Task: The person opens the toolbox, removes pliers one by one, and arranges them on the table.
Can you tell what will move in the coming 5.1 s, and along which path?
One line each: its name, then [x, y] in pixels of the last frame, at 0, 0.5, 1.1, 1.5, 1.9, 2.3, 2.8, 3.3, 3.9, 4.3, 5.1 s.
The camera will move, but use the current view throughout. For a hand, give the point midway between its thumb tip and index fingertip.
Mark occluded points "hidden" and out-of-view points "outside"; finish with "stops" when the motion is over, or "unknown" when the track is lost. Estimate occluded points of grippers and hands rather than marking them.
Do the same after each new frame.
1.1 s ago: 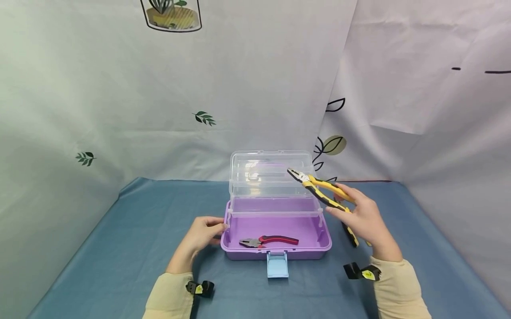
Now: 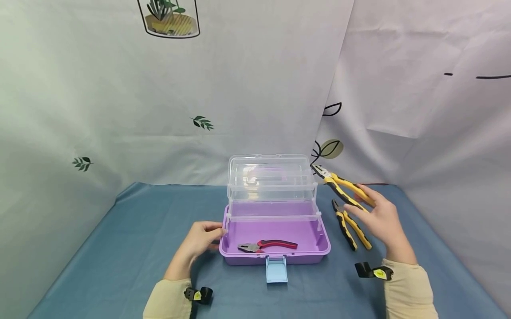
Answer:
yellow and black pliers: [341, 186] [349, 188] [360, 192] [360, 196] [361, 197] [363, 200] [365, 203] [365, 207] [364, 212] stops
right hand: [350, 195] [360, 200] [368, 204] [371, 207] [372, 209] [373, 211] [374, 215] [374, 220] [373, 223] stops

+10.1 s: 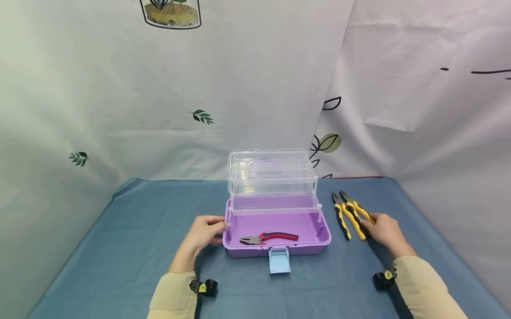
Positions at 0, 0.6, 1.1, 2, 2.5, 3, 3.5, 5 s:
right hand: [366, 221] [358, 213] [350, 209] [332, 213] [322, 216] [312, 220] [300, 227] [284, 242]

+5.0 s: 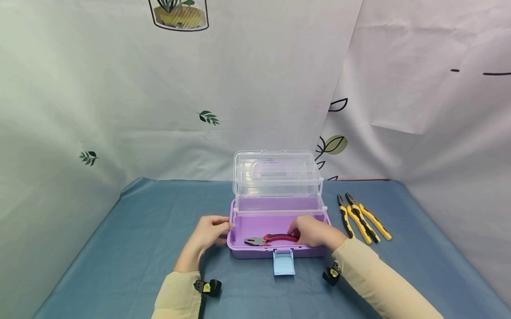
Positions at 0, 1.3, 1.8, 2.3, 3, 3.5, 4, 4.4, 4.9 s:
red and black pliers: [272, 240] [274, 237] [274, 237] [275, 238] [278, 243] [278, 243] [281, 239] [285, 238] [286, 239]
right hand: [288, 244] [289, 243] [285, 243] [289, 245] [288, 245] [289, 244] [292, 243] [297, 244] [299, 247]

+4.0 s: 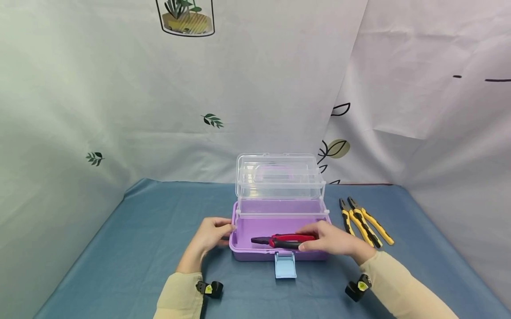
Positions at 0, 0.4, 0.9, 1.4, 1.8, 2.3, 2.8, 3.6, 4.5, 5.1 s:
red and black pliers: [283, 241] [287, 240] [288, 241] [283, 241] [282, 241] [289, 234] [299, 228] [319, 222] [335, 219] [344, 217]
right hand: [294, 245] [299, 246] [301, 249] [293, 252] [293, 250] [299, 242] [310, 237] [329, 234] [344, 231] [354, 230]

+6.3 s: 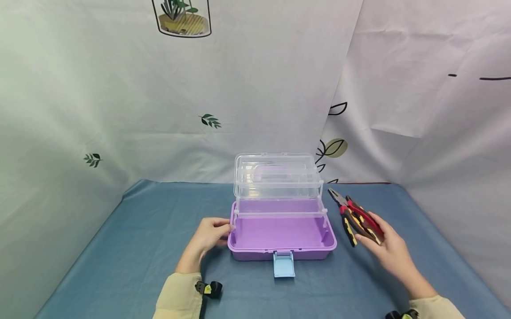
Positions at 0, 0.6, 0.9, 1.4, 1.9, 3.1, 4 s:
red and black pliers: [353, 213] [360, 214] [364, 215] [369, 214] [374, 214] [379, 214] [382, 216]
right hand: [363, 225] [368, 225] [373, 226] [378, 225] [382, 225] [388, 225] [389, 224]

